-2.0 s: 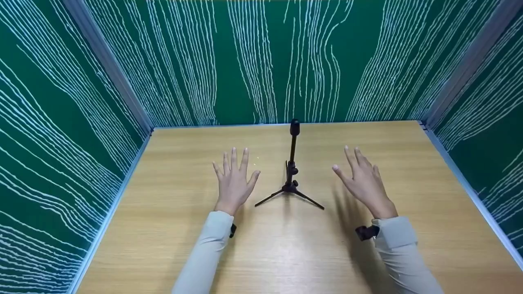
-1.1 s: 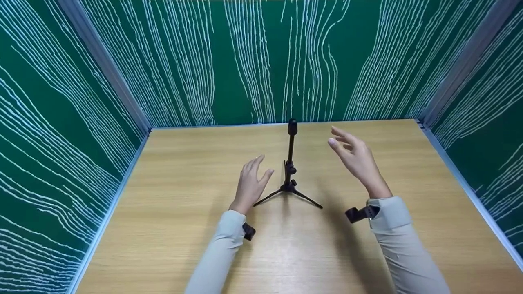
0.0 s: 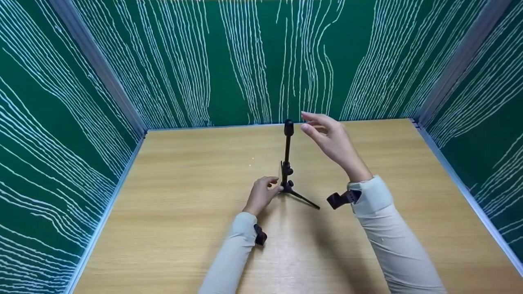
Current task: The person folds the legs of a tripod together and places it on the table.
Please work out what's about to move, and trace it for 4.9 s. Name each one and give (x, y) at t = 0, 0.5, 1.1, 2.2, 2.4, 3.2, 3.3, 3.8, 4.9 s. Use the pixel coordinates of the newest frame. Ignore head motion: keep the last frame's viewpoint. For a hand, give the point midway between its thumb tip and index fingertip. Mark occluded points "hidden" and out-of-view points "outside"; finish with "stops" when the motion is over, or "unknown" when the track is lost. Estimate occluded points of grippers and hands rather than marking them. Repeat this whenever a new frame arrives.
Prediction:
right hand: (313, 119) (304, 119) (296, 122) (297, 124) (296, 125) (296, 125) (296, 125) (297, 129) (297, 130)

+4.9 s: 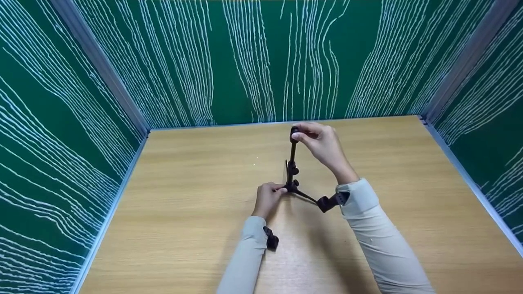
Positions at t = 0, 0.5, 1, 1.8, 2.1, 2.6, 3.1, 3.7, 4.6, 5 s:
right hand: (303, 129) (303, 130) (303, 131) (303, 131) (303, 132) (301, 142) (301, 143) (300, 146) (300, 150) (300, 153)

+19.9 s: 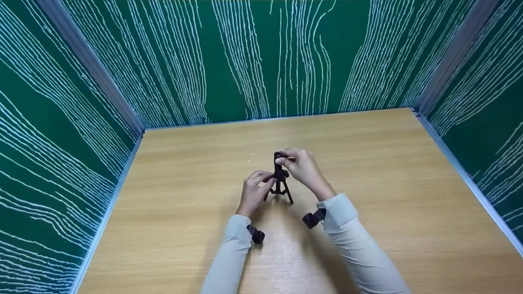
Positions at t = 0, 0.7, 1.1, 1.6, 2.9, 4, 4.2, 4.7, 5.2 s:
right hand: (287, 154) (287, 155) (287, 155) (288, 155) (302, 195) (298, 197) stops

